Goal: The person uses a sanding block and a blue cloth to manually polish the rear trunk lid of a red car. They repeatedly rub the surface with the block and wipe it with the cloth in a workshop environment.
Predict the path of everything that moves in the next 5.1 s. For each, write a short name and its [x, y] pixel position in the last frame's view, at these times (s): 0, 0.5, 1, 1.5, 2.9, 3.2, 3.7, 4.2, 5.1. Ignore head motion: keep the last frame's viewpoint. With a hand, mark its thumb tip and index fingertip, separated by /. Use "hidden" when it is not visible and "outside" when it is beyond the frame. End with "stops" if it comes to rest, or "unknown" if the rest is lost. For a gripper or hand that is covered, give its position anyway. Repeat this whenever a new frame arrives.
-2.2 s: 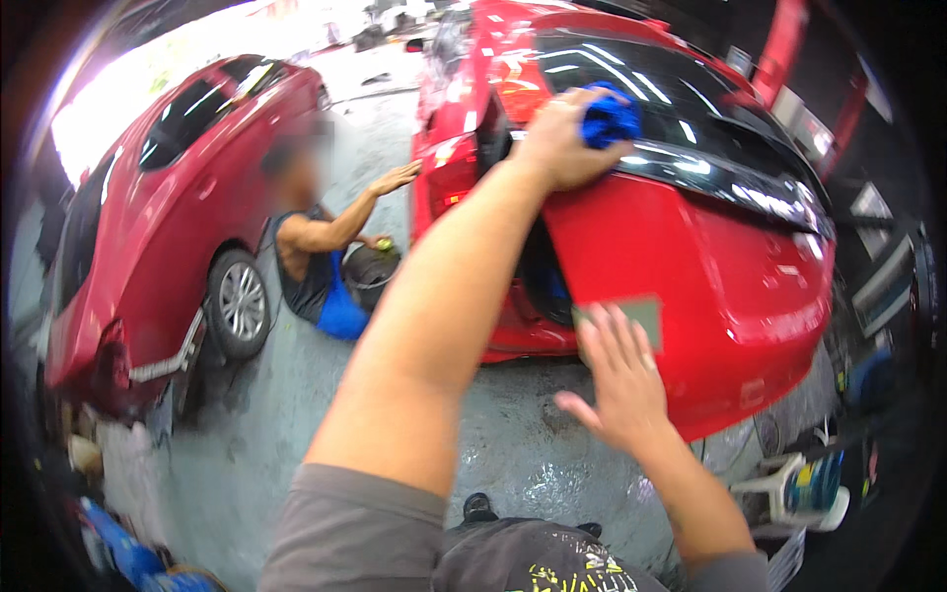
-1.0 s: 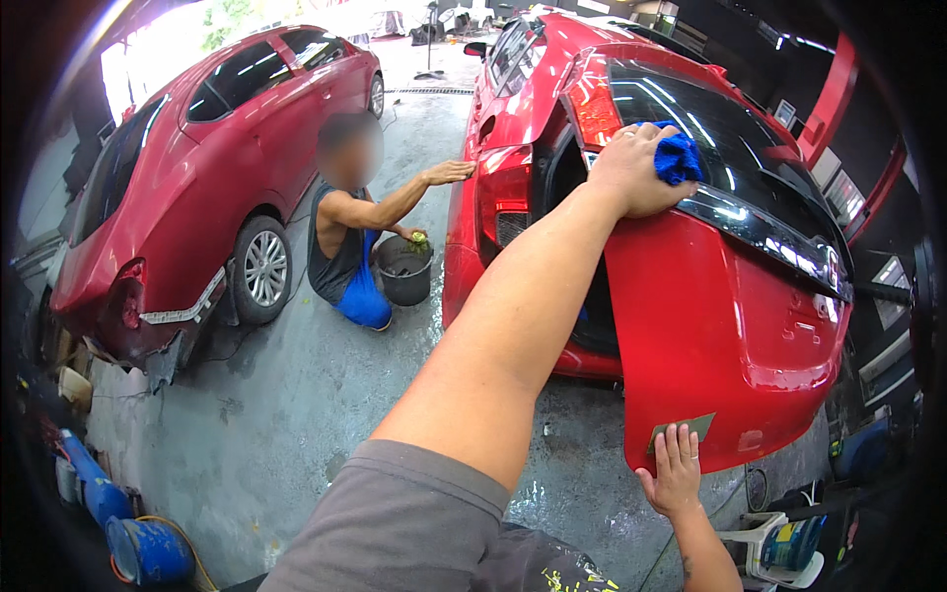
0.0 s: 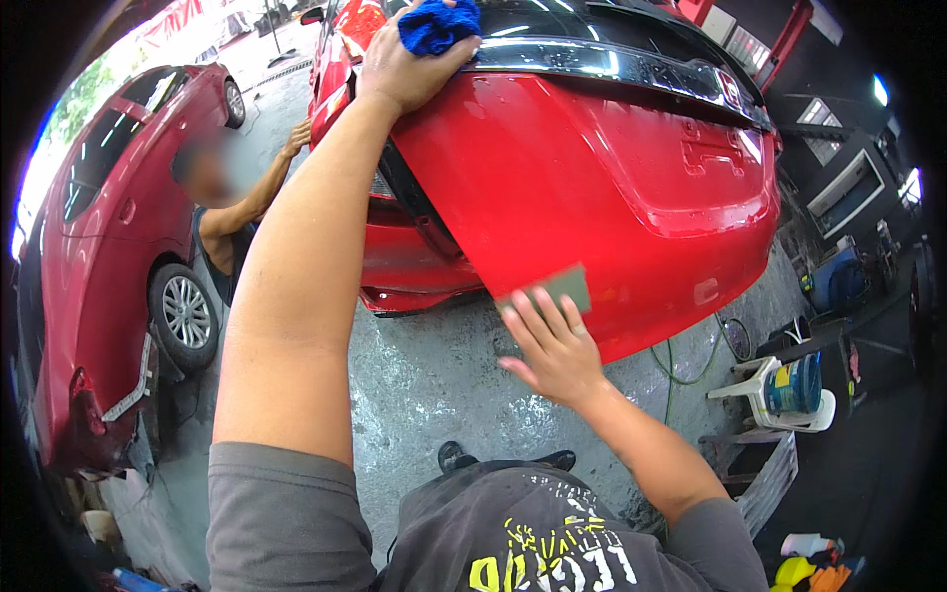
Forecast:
blue cloth: [438, 25] [425, 29] [415, 28] [406, 31] [429, 32] [437, 31] [432, 34] [416, 36] [706, 217]
grey-green sanding pad: [547, 296] [532, 298] [574, 333] [651, 288] [590, 138] [579, 112] [595, 120] [614, 186] [747, 304]
red car trunk lid: [629, 126] [627, 125] [641, 134] [640, 136] [638, 113] [647, 111] [654, 113] [659, 116] [715, 137]
left hand: [474, 41]/[471, 24] [464, 46]/[442, 12] [454, 43]/[435, 11] [439, 43]/[424, 15] [465, 49]/[438, 14] [467, 51]/[440, 14] [461, 51]/[436, 17] [453, 64]/[428, 24] [704, 241]/[701, 222]
right hand: [509, 365]/[511, 312] [502, 365]/[502, 319] [549, 381]/[561, 337] [593, 318]/[637, 280] [531, 172]/[579, 117] [511, 155]/[559, 96] [564, 149]/[584, 106] [597, 210]/[603, 175] [736, 315]/[745, 299]

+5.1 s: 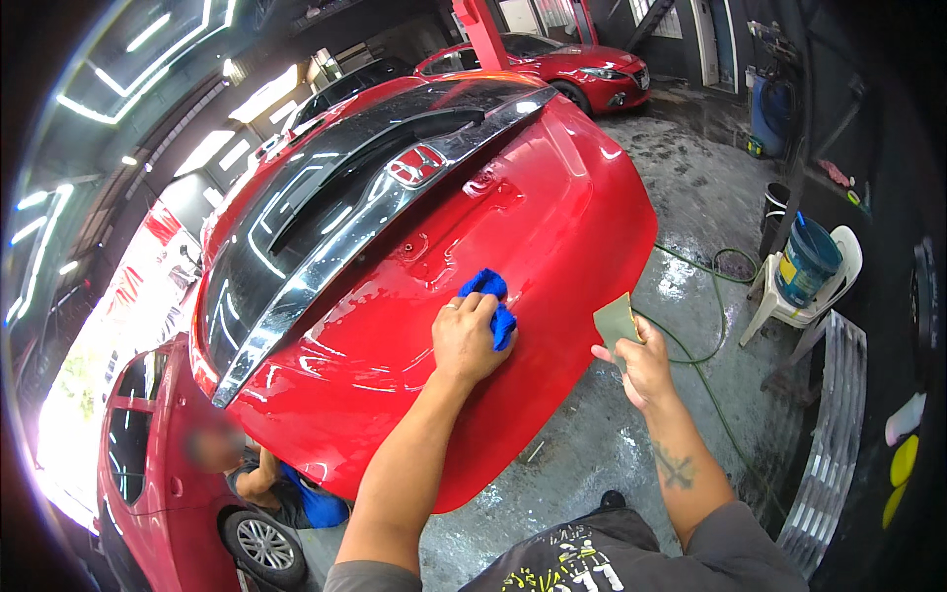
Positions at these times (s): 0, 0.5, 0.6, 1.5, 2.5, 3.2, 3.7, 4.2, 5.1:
blue cloth: [490, 303] [294, 364] [285, 369] [267, 362] [270, 361] [235, 375] [232, 370] stops
grey-green sanding pad: [617, 323] [502, 307] [451, 313] [375, 306] [334, 330] [350, 352] [338, 381] [321, 373] [468, 360]
red car trunk lid: [436, 229] [402, 249] [395, 246] [367, 266] [373, 271] [358, 279] [341, 310] [366, 284] [363, 297]
left hand: [506, 325]/[487, 313] [312, 364]/[294, 365] [297, 370]/[279, 371] [287, 366]/[265, 361] [286, 365]/[263, 358] [258, 379]/[236, 367] [250, 372]/[225, 364] [246, 373]/[224, 365] [248, 365]/[224, 360]
right hand: [611, 345]/[610, 322] [503, 319]/[493, 295] [464, 339]/[455, 308] [387, 327]/[381, 290] [349, 354]/[337, 322] [360, 373]/[345, 344] [342, 399]/[325, 367] [337, 404]/[334, 365] [471, 381]/[462, 351]

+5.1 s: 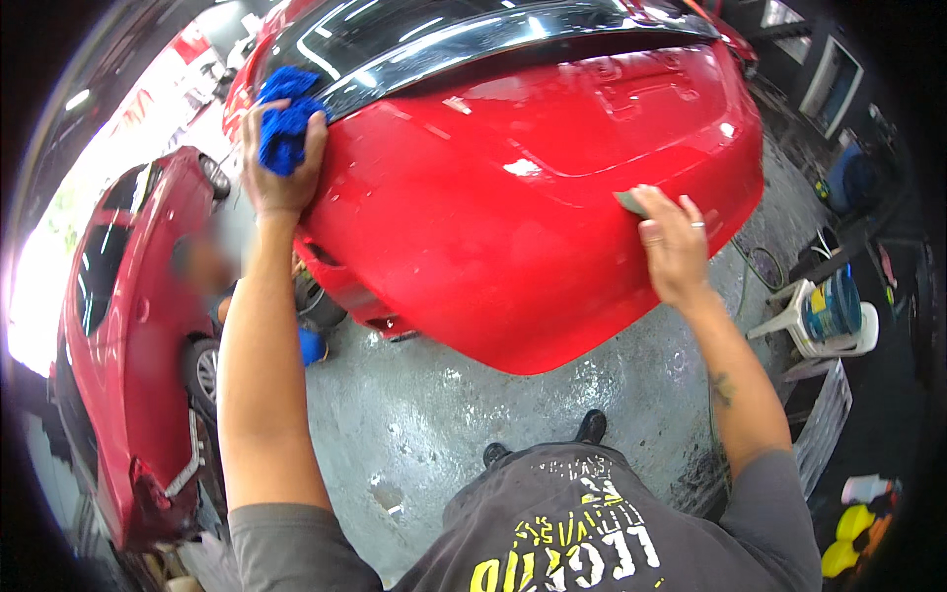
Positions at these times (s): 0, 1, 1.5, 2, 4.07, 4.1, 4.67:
blue cloth: [287, 118] [283, 124] [460, 118] [527, 107] [558, 100] [546, 104] [545, 102]
grey-green sanding pad: [633, 203] [432, 204] [545, 191] [651, 153] [660, 99] [665, 96] [643, 128]
red car trunk lid: [536, 86] [548, 81] [595, 77] [617, 69] [615, 58] [603, 58] [600, 59]
left hand: [322, 117]/[287, 106] [312, 124]/[280, 113] [464, 138]/[453, 132] [535, 116]/[527, 107] [552, 108]/[555, 94] [553, 109]/[557, 94] [538, 117]/[542, 98]
right hand: [630, 226]/[627, 192] [426, 267]/[422, 215] [547, 232]/[543, 196] [639, 181]/[641, 153] [651, 122]/[649, 96] [663, 114]/[661, 94] [638, 154]/[627, 129]

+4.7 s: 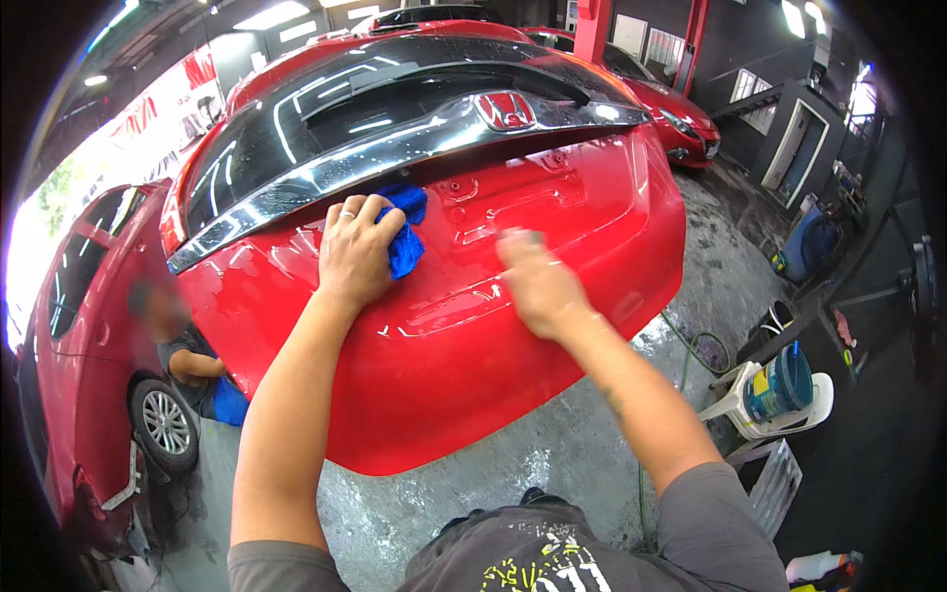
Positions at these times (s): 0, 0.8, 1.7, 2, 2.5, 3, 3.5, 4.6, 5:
blue cloth: [402, 228] [341, 247] [346, 245] [338, 250] [343, 249] [361, 235] [529, 252] [277, 305] [282, 311]
grey-green sanding pad: [519, 243] [497, 292] [443, 215] [463, 267] [453, 294] [518, 314] [668, 317] [371, 238] [390, 276]
red car trunk lid: [465, 178] [460, 185] [463, 181] [445, 186] [430, 194] [406, 209] [430, 187] [403, 201] [343, 224]
left hand: [397, 242]/[398, 224] [345, 260]/[336, 241] [358, 263]/[343, 237] [353, 266]/[339, 238] [349, 251]/[338, 244] [390, 252]/[356, 202] [547, 280]/[541, 259] [299, 341]/[285, 308] [305, 349]/[290, 313]
right hand: [507, 272]/[505, 245] [469, 312]/[475, 287] [431, 264]/[426, 227] [448, 300]/[444, 259] [456, 342]/[442, 299] [526, 327]/[516, 302] [693, 295]/[680, 278] [378, 286]/[365, 252] [400, 319]/[381, 278]

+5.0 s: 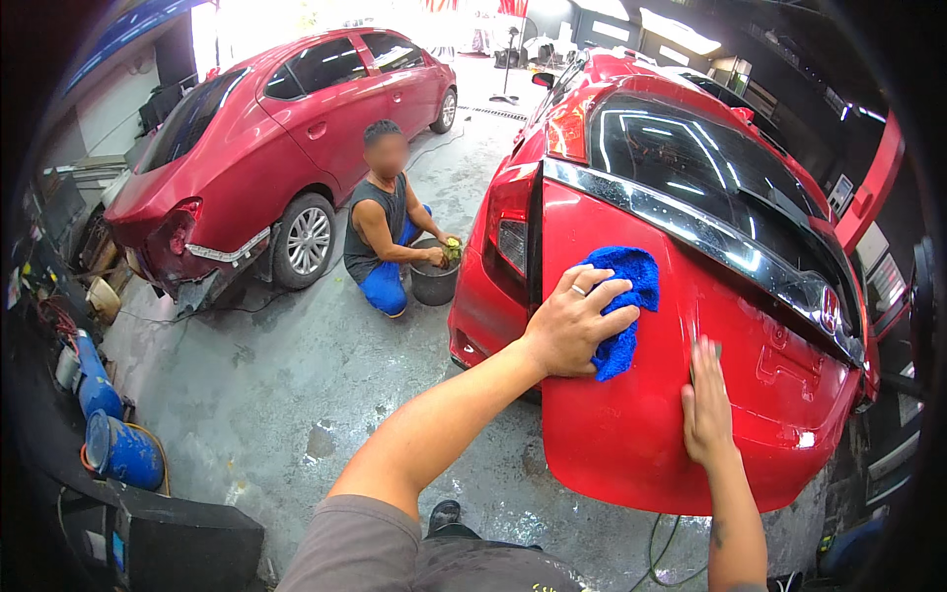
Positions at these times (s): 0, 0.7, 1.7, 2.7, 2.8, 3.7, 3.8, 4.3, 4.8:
blue cloth: [620, 303] [618, 304] [602, 302] [683, 370] [697, 408] [609, 356] [591, 340] [583, 339] [582, 341]
grey-green sanding pad: [707, 352] [691, 334] [747, 312] hidden hidden [698, 410] [677, 418] [664, 410] [646, 387]
red car trunk lid: [732, 299] [722, 282] [767, 316] [776, 325] [773, 323] [775, 322] [773, 318] [763, 315] [759, 302]
left hand: [606, 346]/[633, 314] [606, 350]/[631, 317] [596, 331]/[611, 304] [693, 380]/[684, 368] [704, 420]/[695, 406] [618, 358]/[605, 347] [602, 357]/[589, 344] [592, 353]/[585, 337] [591, 358]/[584, 343]
right hand: [688, 387]/[697, 346] [684, 357]/[687, 318] [713, 331]/[729, 298] [737, 577]/[744, 572] [737, 577]/[744, 571] [670, 447]/[692, 412] [641, 451]/[660, 416] [624, 446]/[642, 405] [611, 422]/[627, 381]

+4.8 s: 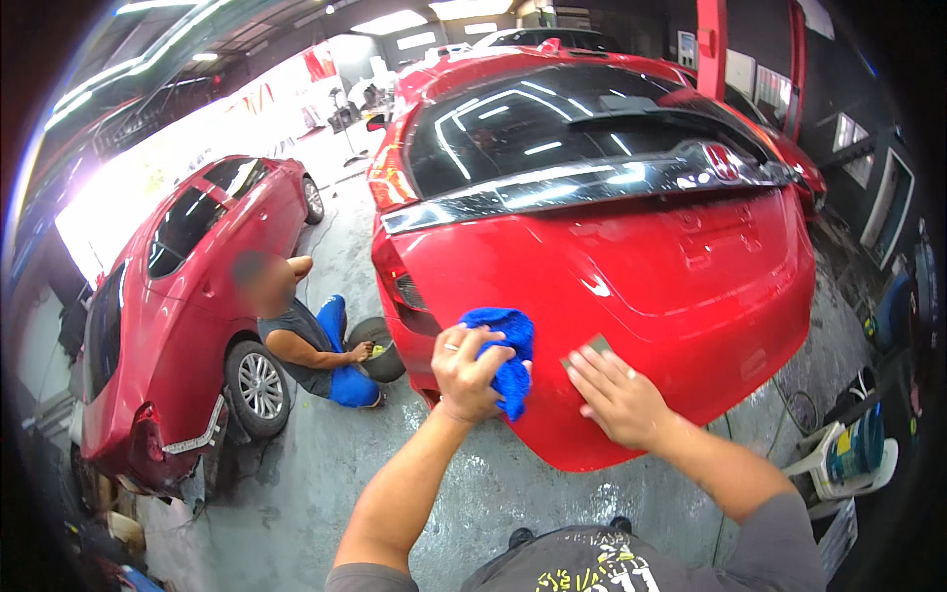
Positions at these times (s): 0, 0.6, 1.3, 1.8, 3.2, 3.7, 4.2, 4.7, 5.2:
blue cloth: [505, 352] [476, 235] [655, 388] [603, 403] [471, 157] [469, 160] [466, 161] [455, 161] [490, 154]
grey-green sanding pad: [589, 352] [643, 366] [704, 497] [697, 514] [452, 263] [430, 236] [519, 240] [450, 250] [581, 221]
red car trunk lid: [644, 213] [643, 218] [654, 216] [660, 219] [569, 218] [556, 218] [568, 213] [548, 213] [526, 209]
left hand: [522, 361]/[507, 353] [508, 260]/[486, 226] [636, 434]/[667, 398] [603, 454]/[608, 422] [460, 168]/[471, 140] [460, 170]/[469, 141] [454, 170]/[465, 141] [453, 171]/[464, 139] [478, 166]/[484, 140]
right hand: [577, 400]/[568, 358] [635, 408]/[641, 363] [721, 491]/[718, 471] [720, 505]/[709, 491] [430, 318]/[432, 275] [404, 290]/[413, 249] [465, 268]/[496, 231] [423, 281]/[449, 241] [561, 236]/[584, 212]

